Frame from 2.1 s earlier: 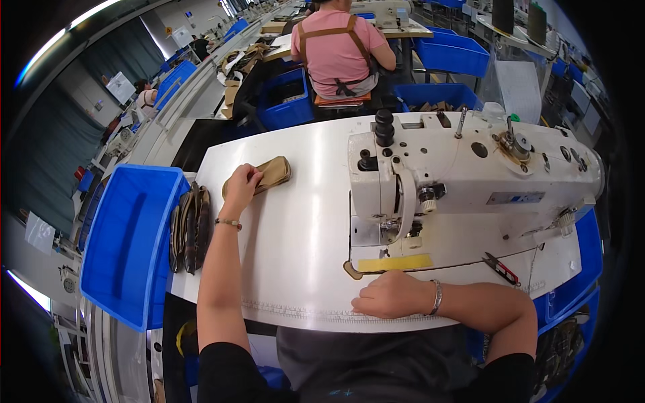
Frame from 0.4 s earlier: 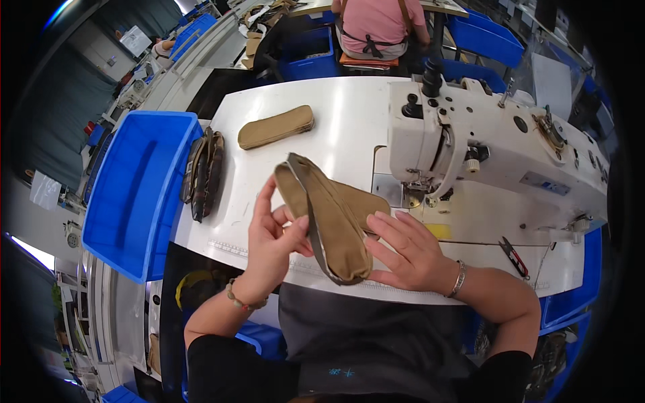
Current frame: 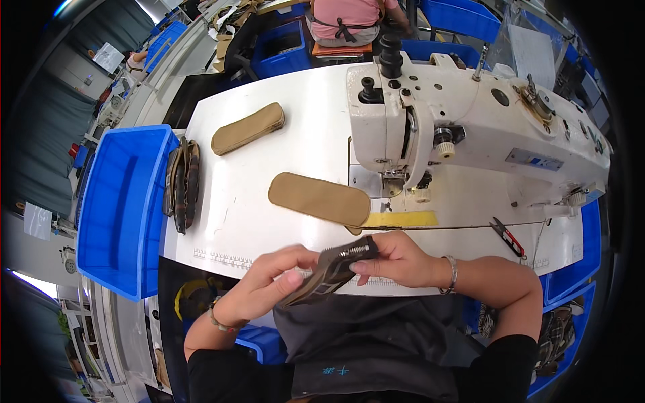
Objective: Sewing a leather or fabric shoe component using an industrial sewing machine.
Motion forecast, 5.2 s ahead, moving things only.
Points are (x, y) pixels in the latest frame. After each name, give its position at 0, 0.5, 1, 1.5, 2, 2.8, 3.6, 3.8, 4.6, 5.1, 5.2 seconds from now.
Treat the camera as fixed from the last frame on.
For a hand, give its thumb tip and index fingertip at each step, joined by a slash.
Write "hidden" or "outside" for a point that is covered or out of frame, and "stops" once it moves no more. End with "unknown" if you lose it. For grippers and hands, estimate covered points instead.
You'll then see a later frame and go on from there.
plaid zippered fabric piece with tan lining: (328, 270) (344, 271) (351, 296) (347, 282) (343, 290) (344, 289) (346, 284) (349, 284) (335, 310) (344, 280) (344, 279)
left hand: (312, 277)/(321, 249) (319, 245)/(319, 241) (328, 242)/(333, 262) (344, 269)/(328, 265) (338, 264)/(336, 257) (355, 276)/(355, 270) (339, 260)/(336, 251) (345, 262)/(339, 250) (340, 282)/(340, 277) (340, 261)/(339, 261) (340, 258)/(340, 257)
right hand: (354, 270)/(340, 263) (353, 267)/(340, 257) (359, 300)/(365, 296) (352, 263)/(356, 263) (356, 258)/(360, 270) (358, 280)/(367, 266) (360, 256)/(361, 248) (363, 261)/(359, 254) (352, 273)/(346, 277) (354, 252)/(349, 253) (355, 249)/(350, 250)

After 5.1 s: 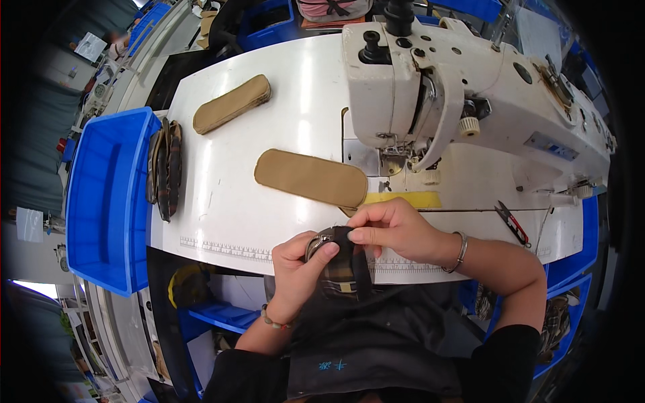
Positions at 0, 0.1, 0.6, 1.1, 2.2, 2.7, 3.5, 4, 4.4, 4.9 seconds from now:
plaid zippered fabric piece with tan lining: (341, 265) (341, 264) (355, 282) (343, 264) (330, 288) (328, 206) (318, 201) (323, 203) (321, 211) (324, 212)
tan oval fabric panel: (310, 177) (310, 177) (310, 177) (310, 177) (310, 177) (272, 163) (272, 171) (272, 176) (277, 175) (276, 173)
left hand: (336, 246)/(335, 246) (336, 243)/(336, 241) (337, 243)/(350, 239) (317, 232)/(335, 228) (317, 261)/(318, 262) (360, 185)/(360, 182) (356, 173)/(349, 171) (360, 176)/(357, 167) (358, 179)/(357, 175) (361, 177)/(356, 173)
right hand: (352, 237)/(346, 237) (353, 234)/(347, 234) (359, 230)/(349, 239) (352, 248)/(364, 253) (349, 285)/(358, 286) (359, 240)/(356, 217) (377, 224)/(368, 207) (378, 212)/(379, 202) (379, 219)/(378, 206) (384, 221)/(378, 204)

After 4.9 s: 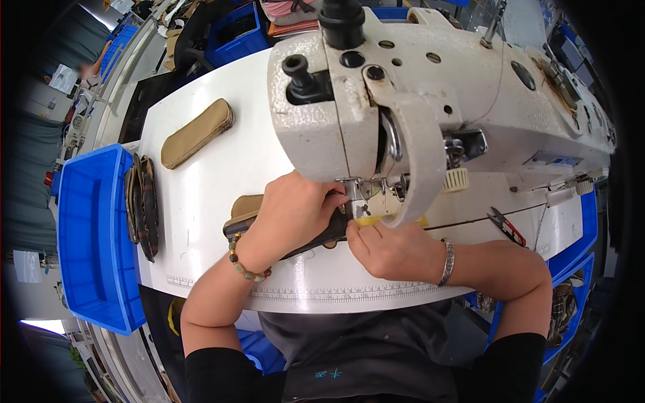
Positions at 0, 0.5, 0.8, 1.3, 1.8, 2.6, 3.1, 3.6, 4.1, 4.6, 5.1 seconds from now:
plaid zippered fabric piece with tan lining: (302, 242) (302, 239) (305, 216) (304, 207) (305, 202) (284, 193) (286, 193) (285, 198) (300, 220) (301, 231) (305, 237)
tan oval fabric panel: (248, 207) (250, 204) (257, 187) (259, 175) (258, 170) (256, 167) (256, 164) (253, 173) (252, 195) hidden hidden
left hand: (338, 200)/(333, 195) (339, 197)/(337, 184) (344, 181)/(343, 156) (342, 169)/(344, 137) (350, 157)/(355, 125) (333, 194)/(342, 183) (335, 192)/(341, 180) (338, 191)/(343, 183) (339, 185)/(342, 169) (333, 184)/(336, 165) (344, 185)/(345, 163)
right hand: (367, 243)/(359, 227) (369, 244)/(358, 224) (376, 225)/(371, 213) (376, 228)/(380, 225) (374, 216)/(365, 203) (378, 214)/(388, 207) (367, 206)/(362, 201) (373, 208)/(367, 198) (367, 206)/(371, 203) (362, 212)/(353, 203) (364, 212)/(353, 201)

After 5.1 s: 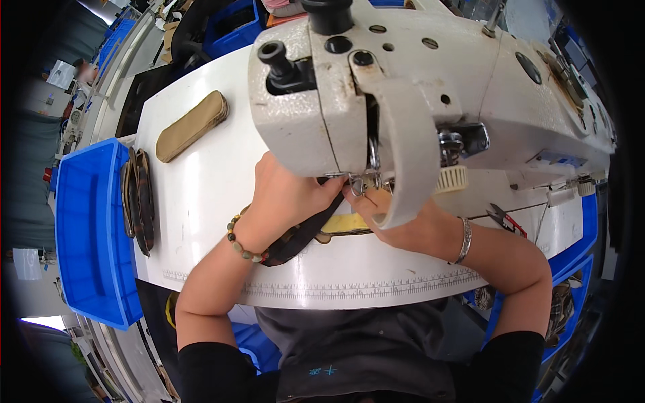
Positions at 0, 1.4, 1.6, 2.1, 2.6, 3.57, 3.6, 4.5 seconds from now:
plaid zippered fabric piece with tan lining: (299, 232) (313, 247) (314, 252) (324, 253) (327, 247) (329, 218) (329, 218) (338, 198)
left hand: (339, 178)/(340, 157) (328, 195)/(322, 175) (330, 194)/(326, 178) (323, 211)/(345, 192) (322, 208)/(334, 192) (332, 252)/(351, 219) (332, 251)/(350, 220) (336, 235)/(348, 216)
right hand: (360, 206)/(349, 195) (356, 244)/(359, 237) (358, 246)/(361, 237) (359, 251)/(363, 242) (363, 234)/(367, 228) (362, 264)/(358, 246) (362, 263)/(359, 246) (367, 252)/(363, 237)

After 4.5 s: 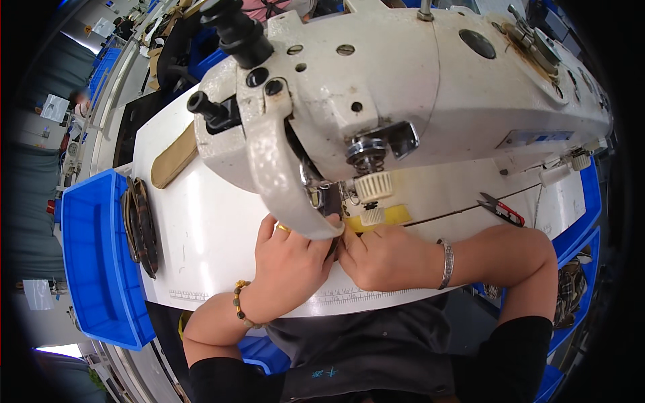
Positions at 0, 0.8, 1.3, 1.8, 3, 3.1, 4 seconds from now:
left hand: (326, 243)/(334, 223) (327, 222)/(334, 203) (309, 217)/(314, 205) (305, 210)/(312, 202) (321, 209)/(321, 207) (323, 206)/(322, 206) (332, 226)/(328, 204)
right hand: (361, 256)/(356, 241) (353, 248)/(352, 236) (347, 205)/(339, 198) (354, 213)/(349, 206) (356, 206)/(365, 214) (359, 209)/(363, 214) (352, 211)/(357, 209)

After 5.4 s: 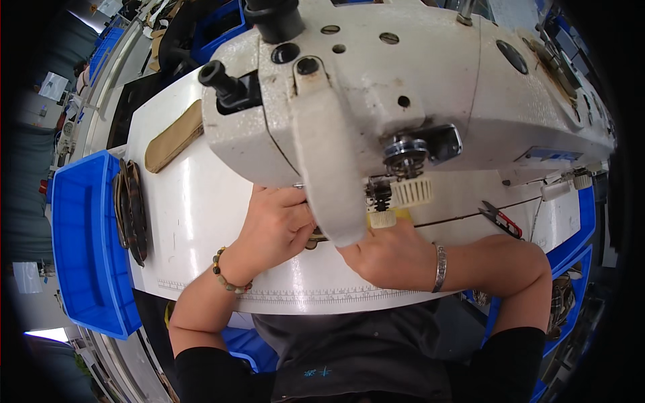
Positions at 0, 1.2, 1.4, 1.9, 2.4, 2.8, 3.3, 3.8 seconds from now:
left hand: (319, 215)/(328, 207) (325, 194)/(324, 169) (327, 192)/(316, 181) (329, 210)/(329, 179) (324, 200)/(328, 173) (318, 199)/(319, 175) (321, 194)/(323, 174) (327, 193)/(321, 178)
right hand: (357, 251)/(345, 229) (358, 228)/(335, 205) (358, 231)/(344, 218) (353, 210)/(369, 212) (362, 220)/(347, 198) (371, 222)/(355, 208) (356, 226)/(341, 207) (353, 226)/(340, 210)

